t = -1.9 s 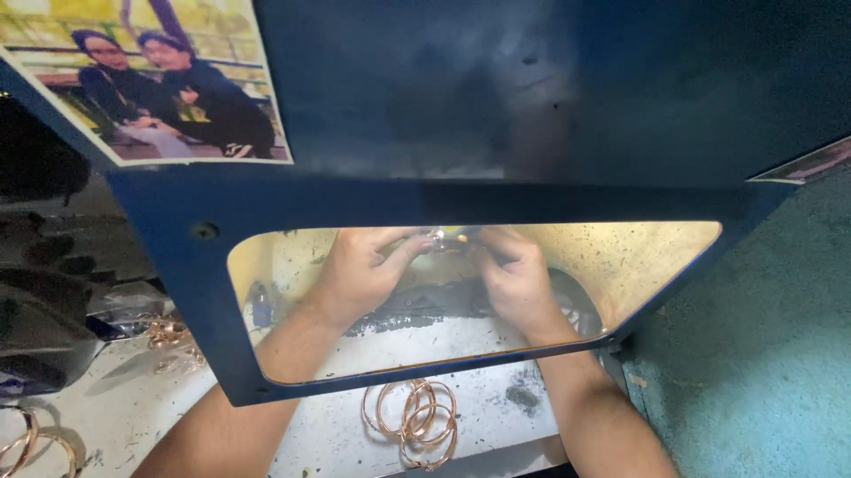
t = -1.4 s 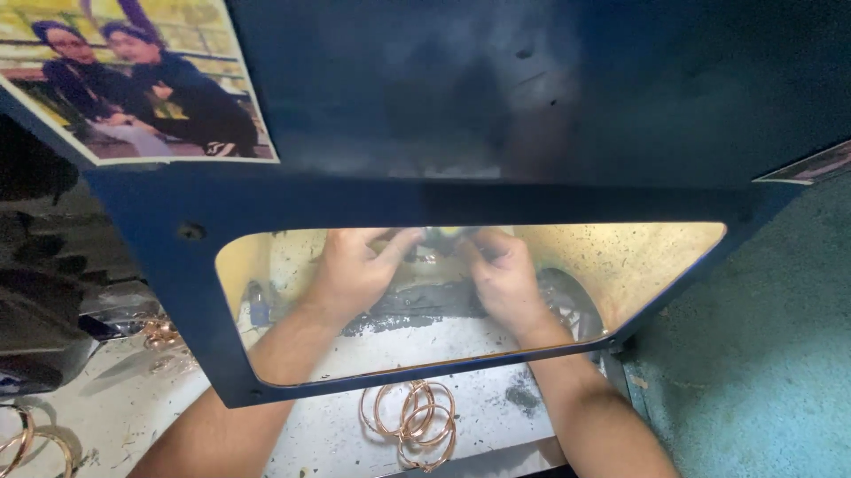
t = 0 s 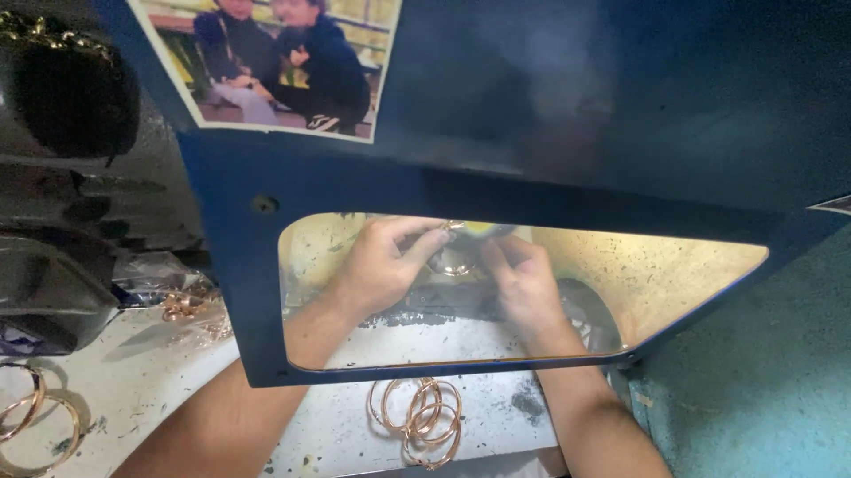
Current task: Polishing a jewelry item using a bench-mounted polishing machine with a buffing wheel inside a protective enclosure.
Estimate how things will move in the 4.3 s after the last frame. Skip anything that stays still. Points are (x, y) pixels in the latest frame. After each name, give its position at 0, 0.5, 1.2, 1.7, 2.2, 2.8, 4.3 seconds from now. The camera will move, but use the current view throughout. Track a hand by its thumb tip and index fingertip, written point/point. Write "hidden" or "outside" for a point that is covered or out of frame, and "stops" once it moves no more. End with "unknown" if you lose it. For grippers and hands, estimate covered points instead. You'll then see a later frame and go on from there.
rose gold bangle: (457, 250) (457, 251) (463, 249) (469, 255) (468, 249) (453, 246) (412, 222)
left hand: (448, 236)/(459, 228) (446, 241)/(461, 232) (448, 236)/(458, 227) (454, 261)/(465, 245) (460, 261)/(466, 243) (455, 258)/(459, 232) (430, 235)/(430, 216)
right hand: (478, 239)/(466, 255) (478, 244)/(467, 253) (474, 242)/(461, 249) (479, 264)/(476, 256) (486, 250)/(474, 247) (475, 253)/(464, 239) (469, 249)/(470, 233)

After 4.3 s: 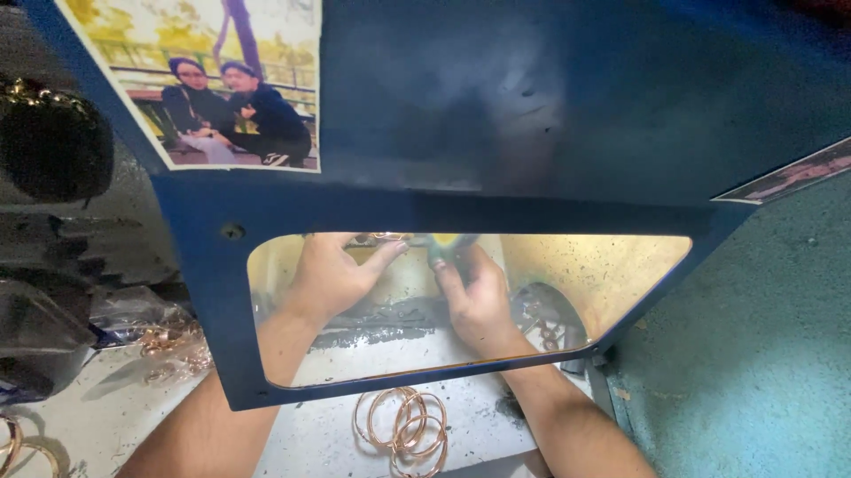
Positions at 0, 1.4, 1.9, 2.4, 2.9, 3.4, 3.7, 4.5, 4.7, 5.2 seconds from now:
rose gold bangle: (382, 239) (429, 256) (424, 262) (422, 260) (432, 258) (433, 251) (429, 259) (428, 258) (443, 267) (431, 255)
left hand: (400, 250)/(399, 232) (413, 255)/(419, 238) (419, 247)/(420, 241) (414, 245)/(414, 238) (417, 255)/(424, 241) (412, 248)/(422, 237) (411, 245)/(421, 236) (413, 251)/(421, 239) (427, 271)/(433, 257) (413, 254)/(421, 242)
right hand: (438, 261)/(439, 246) (443, 263)/(437, 252) (439, 258)/(428, 254) (433, 260)/(426, 261) (446, 267)/(441, 256) (454, 251)/(444, 243) (449, 254)/(440, 253) (448, 258)/(441, 257) (463, 266)/(462, 263) (450, 255)/(443, 253)

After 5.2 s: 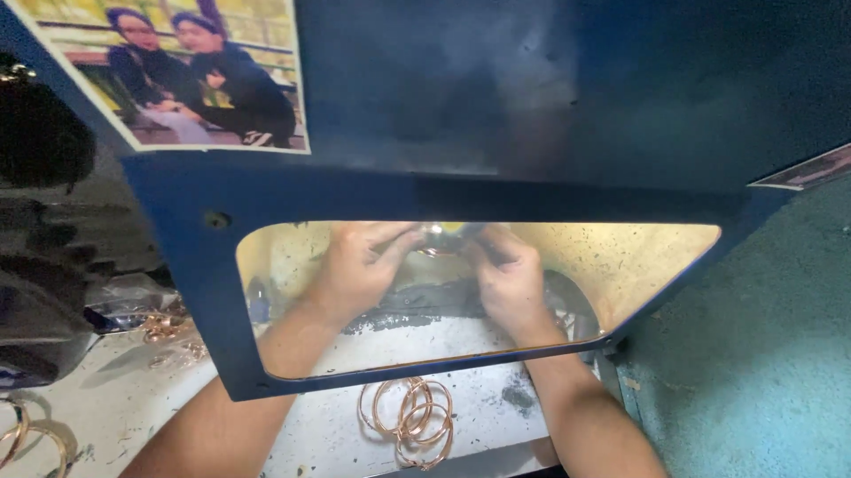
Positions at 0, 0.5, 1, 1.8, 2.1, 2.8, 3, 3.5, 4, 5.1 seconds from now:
rose gold bangle: (440, 240) (435, 247) (443, 249) (433, 241) (428, 239) (420, 245) (422, 246) (422, 246) (429, 246) (439, 257)
left hand: (421, 239)/(431, 227) (421, 231)/(430, 223) (429, 246)/(437, 232) (417, 238)/(424, 226) (411, 229)/(422, 219) (408, 217)/(418, 219) (412, 222)/(421, 221) (416, 224)/(423, 231) (421, 227)/(429, 219) (435, 268)/(440, 253)
right hand: (461, 241)/(453, 239) (456, 236)/(450, 241) (463, 246)/(459, 243) (457, 250)/(451, 242) (452, 241)/(446, 235) (446, 242)/(437, 245) (448, 245)/(438, 244) (450, 245)/(440, 245) (455, 249)/(448, 241) (458, 266)/(456, 252)

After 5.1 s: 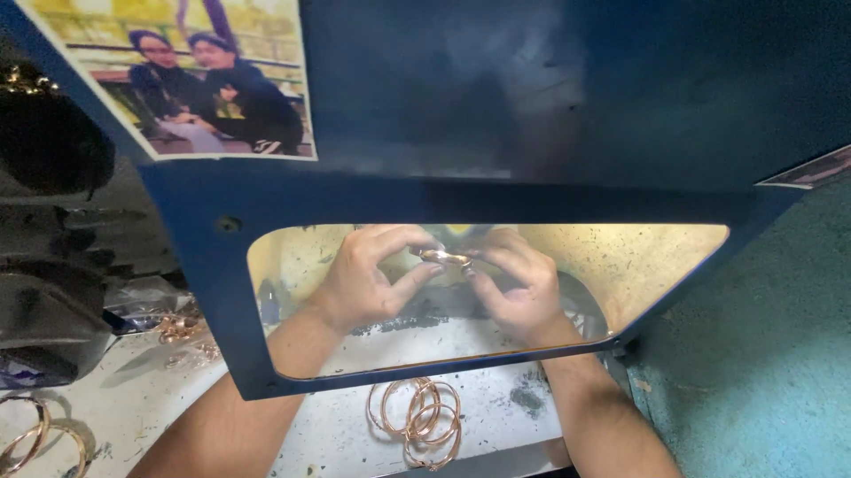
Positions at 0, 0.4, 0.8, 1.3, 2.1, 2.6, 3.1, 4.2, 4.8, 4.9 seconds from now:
rose gold bangle: (444, 256) (448, 260) (444, 259) (448, 262) (451, 248) (446, 239) (442, 241) stops
left hand: (440, 267)/(445, 252) (448, 270)/(454, 257) (440, 269)/(444, 246) (439, 269)/(445, 250) (434, 255)/(432, 235) (430, 237)/(431, 227) (432, 233)/(432, 223) (426, 242)/(440, 228) stops
right hand: (463, 264)/(461, 251) (458, 272)/(459, 252) (455, 273)/(462, 254) (466, 271)/(468, 261) (467, 252)/(462, 242) (457, 244)/(449, 235) (458, 248)/(448, 233) (464, 246)/(459, 238) (459, 242)/(454, 252) (461, 243)/(453, 251)

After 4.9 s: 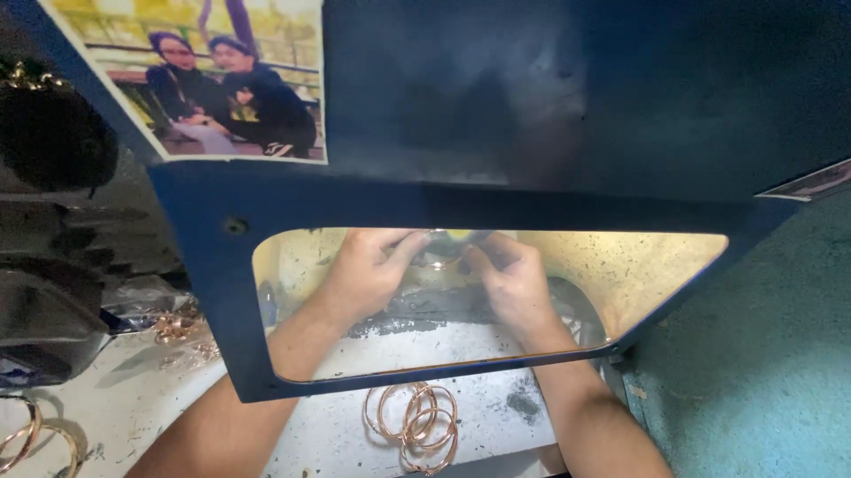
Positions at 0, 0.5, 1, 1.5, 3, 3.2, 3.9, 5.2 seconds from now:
left hand: (427, 243)/(443, 233) (443, 250)/(459, 248) (428, 236)/(447, 233) (428, 245)/(453, 242) (427, 238)/(442, 229) (429, 237)/(445, 230) (421, 232)/(437, 235) (438, 266)/(433, 243)
right hand: (465, 247)/(457, 255) (480, 242)/(475, 241) (458, 246)/(450, 245) (461, 259)/(456, 246) (454, 247)/(441, 247) (452, 246)/(441, 247) (450, 247)/(440, 249) (461, 260)/(455, 246)

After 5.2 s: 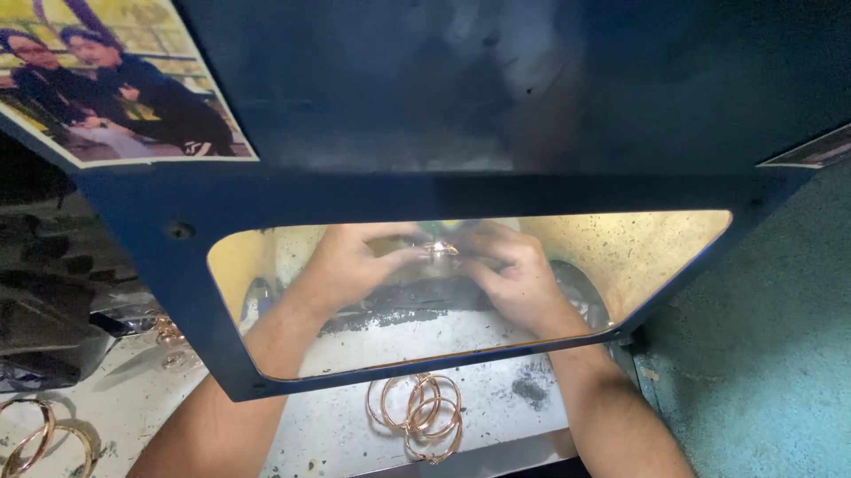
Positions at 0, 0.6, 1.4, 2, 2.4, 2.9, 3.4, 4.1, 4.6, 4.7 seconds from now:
left hand: (429, 255)/(423, 231) (428, 235)/(427, 217) (424, 244)/(419, 231) (425, 232)/(419, 220) (424, 229)/(420, 217) (435, 270)/(441, 244) (439, 268)/(442, 245) (433, 263)/(435, 244) stops
right hand: (452, 248)/(446, 234) (454, 236)/(450, 231) (449, 237)/(448, 230) (438, 235)/(433, 229) (441, 232)/(439, 234) (463, 263)/(466, 256) (446, 267)/(456, 247) (444, 260)/(455, 248) (442, 258)/(448, 248) (446, 254)/(449, 244)

